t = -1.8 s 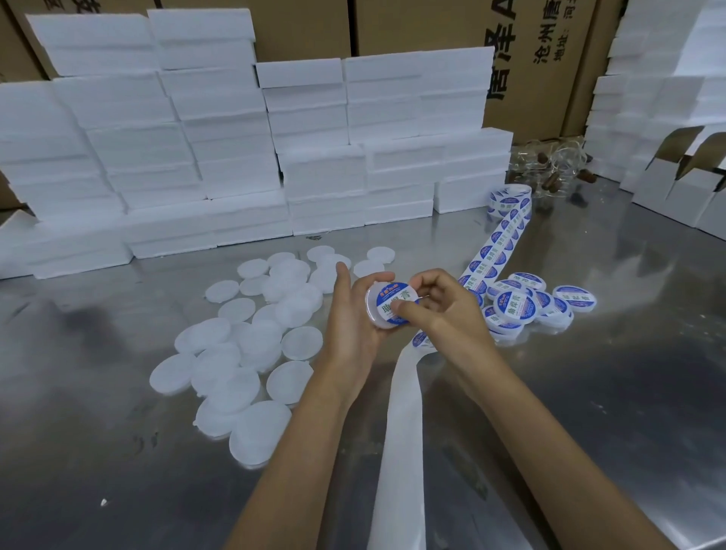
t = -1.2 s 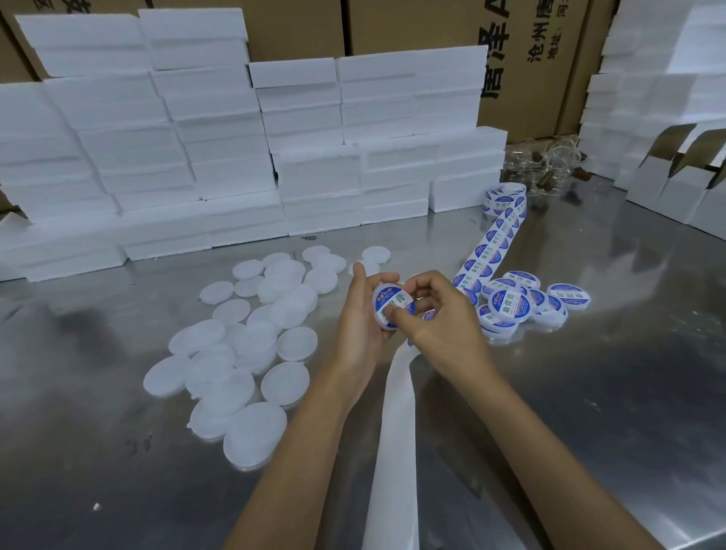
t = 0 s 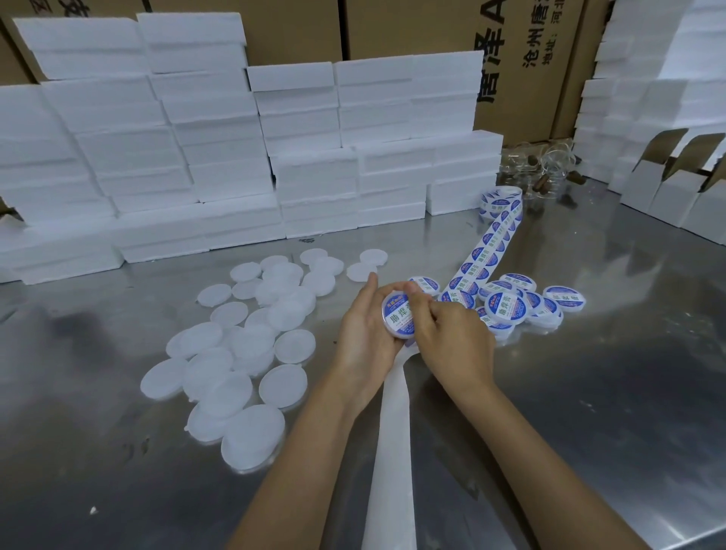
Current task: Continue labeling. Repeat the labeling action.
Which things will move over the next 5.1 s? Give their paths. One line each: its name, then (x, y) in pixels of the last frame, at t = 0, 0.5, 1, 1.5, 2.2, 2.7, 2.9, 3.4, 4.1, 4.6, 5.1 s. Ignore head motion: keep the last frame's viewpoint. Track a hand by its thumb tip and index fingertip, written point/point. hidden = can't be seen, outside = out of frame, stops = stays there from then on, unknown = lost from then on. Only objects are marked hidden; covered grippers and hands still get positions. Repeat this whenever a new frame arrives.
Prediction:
round white plastic lid: (400, 314) (384, 311) (473, 282) hidden hidden hidden hidden hidden hidden hidden hidden
round white plastic lid: (361, 272) (361, 272) (361, 272) (361, 272) (352, 269) (345, 298) (345, 301) (372, 304) (379, 313) (379, 299) (378, 296)
round blue and white sticker: (400, 314) (384, 311) (473, 282) hidden hidden hidden hidden hidden hidden hidden hidden
round blue and white sticker: hidden hidden (421, 339) (421, 339) (421, 339) (421, 339) (421, 339) (412, 341) (430, 309) (384, 297) (378, 296)
left hand: (377, 278)/(417, 291) (383, 291)/(396, 288) (401, 312)/(399, 280) (345, 321)/(358, 304) (328, 307)/(340, 291) (351, 290)/(350, 275) (351, 298)/(347, 276) (383, 306)/(382, 283) (360, 277)/(392, 292) (342, 272)/(383, 280) (349, 273)/(382, 277)
right hand: (413, 286)/(423, 338) (392, 307)/(411, 340) (493, 287)/(471, 315) (444, 289)/(450, 309) (372, 277)/(365, 275) (385, 285)/(387, 289) (417, 335)/(422, 322) (407, 342)/(409, 328) (431, 311)/(443, 307) (376, 302)/(394, 287) (376, 300)/(422, 273)

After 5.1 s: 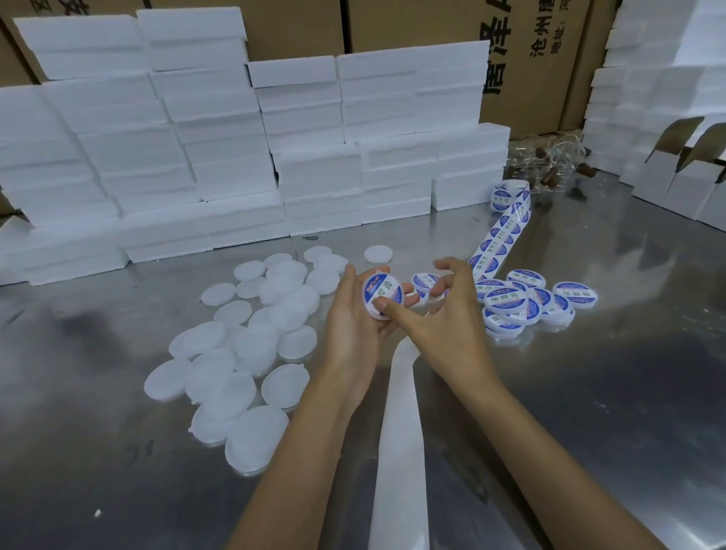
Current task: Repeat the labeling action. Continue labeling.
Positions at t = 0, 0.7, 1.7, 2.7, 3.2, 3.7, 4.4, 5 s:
round white plastic lid: (383, 295) (396, 289) (392, 298) (437, 292) (536, 274) hidden hidden hidden
round white plastic lid: (378, 254) (378, 254) (378, 254) (378, 254) (378, 254) (378, 254) (359, 275) (386, 314)
round blue and white sticker: (383, 295) (396, 289) (392, 298) (435, 292) hidden hidden hidden hidden
left hand: (353, 271)/(387, 275) (380, 279)/(403, 268) (398, 286)/(383, 283) (431, 324)/(412, 273) (358, 313)/(361, 296) (342, 284)/(349, 272) (352, 266)/(353, 261) (384, 322)/(401, 296)
right hand: (381, 299)/(428, 270) (400, 282)/(423, 318) (407, 286)/(416, 325) (453, 281)/(450, 320) (532, 274)/(526, 305) (378, 257)/(389, 246) (352, 289)/(364, 254) (427, 334)/(425, 320)

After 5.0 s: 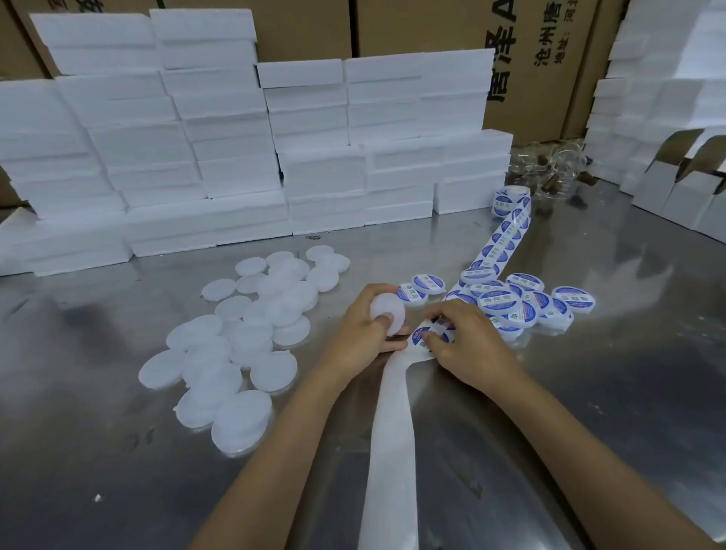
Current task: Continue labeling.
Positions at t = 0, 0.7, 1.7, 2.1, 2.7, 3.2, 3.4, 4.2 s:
round white plastic lid: (387, 312) (380, 304) (360, 304) (387, 306) (392, 306) (401, 305) (403, 314) (412, 315)
round blue and white sticker: (427, 336) (405, 356) (428, 314) (393, 308) (391, 307) (400, 305) (402, 315) (410, 315)
long sticker backing strip: (402, 358) (381, 372) (394, 368) stops
left hand: (384, 320)/(402, 295) (376, 310)/(390, 281) (358, 309)/(367, 278) (359, 276)/(397, 283) (371, 278)/(401, 284) (399, 293)/(411, 282) (402, 317)/(415, 290) (419, 312)/(423, 292)
right hand: (426, 333)/(424, 320) (400, 349)/(406, 341) (425, 311)/(436, 305) (391, 307)/(407, 298) (389, 304)/(429, 282) (421, 290)/(415, 307) (425, 286)/(428, 321) (431, 292)/(421, 312)

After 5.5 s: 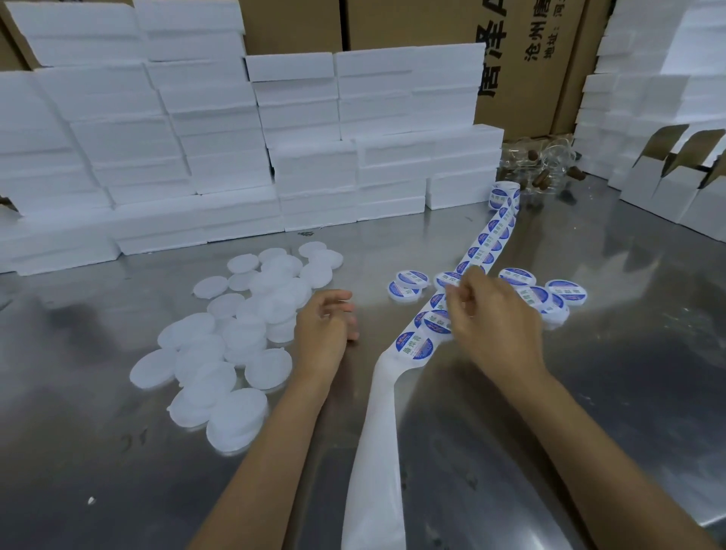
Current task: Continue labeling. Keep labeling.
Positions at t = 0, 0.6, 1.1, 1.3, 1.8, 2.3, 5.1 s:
round white plastic lid: (316, 273) (313, 269) (313, 286) (317, 298) (352, 305) (362, 304) (410, 300)
round blue and white sticker: (414, 346) (414, 346) (414, 346) (414, 346) (414, 346) (410, 345) (411, 298)
left hand: (329, 321)/(351, 298) (306, 301)/(313, 283) (308, 283)/(304, 269) (321, 302)/(323, 275) (361, 314)/(364, 288) (374, 313)/(374, 287) unknown
right hand: (457, 285)/(471, 301) (313, 281)/(323, 269) (309, 303)/(320, 272) (343, 304)/(347, 286) (421, 335)/(416, 317) (406, 339)/(409, 326) (434, 283)/(433, 324)

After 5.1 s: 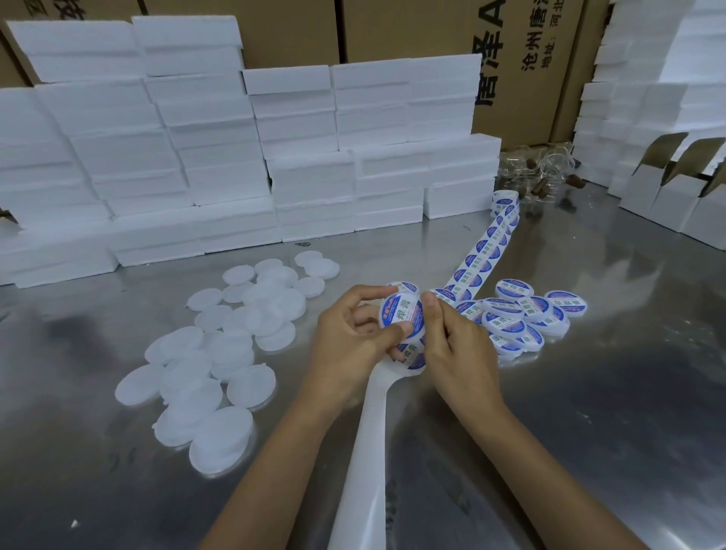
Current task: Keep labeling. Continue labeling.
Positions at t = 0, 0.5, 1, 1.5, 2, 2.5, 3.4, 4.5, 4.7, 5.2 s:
round white plastic lid: (402, 316) (395, 320) (386, 331) (503, 304) hidden hidden hidden hidden hidden hidden
round white plastic lid: (310, 287) (310, 287) (310, 287) (310, 287) (310, 287) (311, 284) (343, 312) (362, 327) (362, 327) (370, 318)
round blue and white sticker: (402, 316) (395, 320) (386, 331) (503, 304) hidden hidden hidden hidden hidden hidden
round blue and white sticker: (412, 355) (412, 355) (412, 355) (412, 355) (412, 355) (412, 355) (412, 355) (386, 365) (384, 360) (387, 320)
long sticker backing strip: (383, 373) (383, 373) (383, 373) (383, 373) (383, 373) (383, 373) (390, 375) (375, 391) (372, 386) (380, 373)
right hand: (428, 298)/(428, 339) (409, 307)/(425, 340) (400, 318)/(425, 356) (521, 294)/(527, 338) (384, 305)/(383, 300) (308, 289)/(310, 279) (422, 347)/(412, 335) (387, 356)/(387, 347) (384, 352)/(389, 349) (379, 324)/(398, 310)

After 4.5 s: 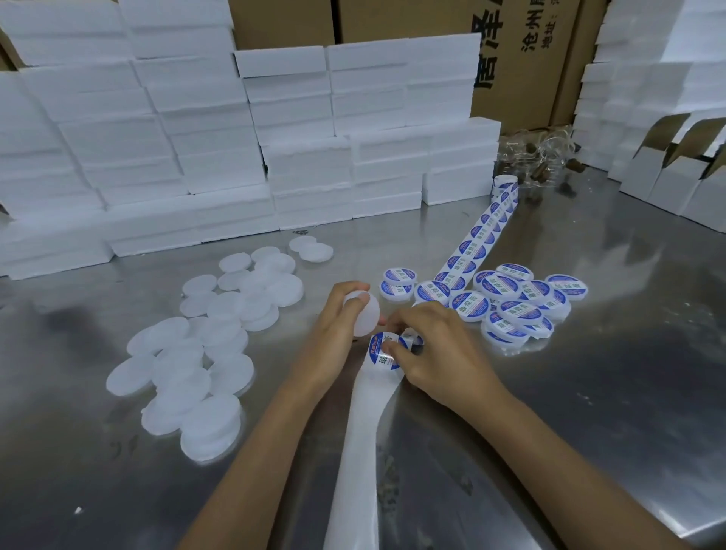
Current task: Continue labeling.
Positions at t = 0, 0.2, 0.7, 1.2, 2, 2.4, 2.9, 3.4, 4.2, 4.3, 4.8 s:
round white plastic lid: (362, 313) (362, 313) (370, 303) (387, 304) (394, 315) (391, 311) (384, 311) (501, 277) hidden hidden hidden
round blue and white sticker: (387, 350) (385, 345) (387, 305) (393, 306) (395, 315) (392, 311) (384, 311) (500, 277) hidden hidden hidden
long sticker backing strip: (375, 376) (373, 371) (382, 358) stops
left hand: (359, 294)/(371, 285) (353, 288)/(371, 287) (332, 264)/(386, 281) (358, 265)/(402, 280) (364, 267)/(415, 291) (366, 269)/(408, 287) (373, 288)/(399, 294) (346, 296)/(355, 279) (302, 295)/(307, 280) (296, 294)/(304, 279) (290, 293)/(302, 280)
right hand: (387, 341)/(388, 333) (384, 338)/(389, 335) (379, 310)/(398, 295) (381, 309)/(402, 294) (398, 290)/(427, 318) (406, 292)/(424, 317) (382, 313)/(411, 316) (487, 292)/(517, 279) (328, 268)/(330, 248) (319, 261)/(325, 243) (314, 231)/(317, 239)

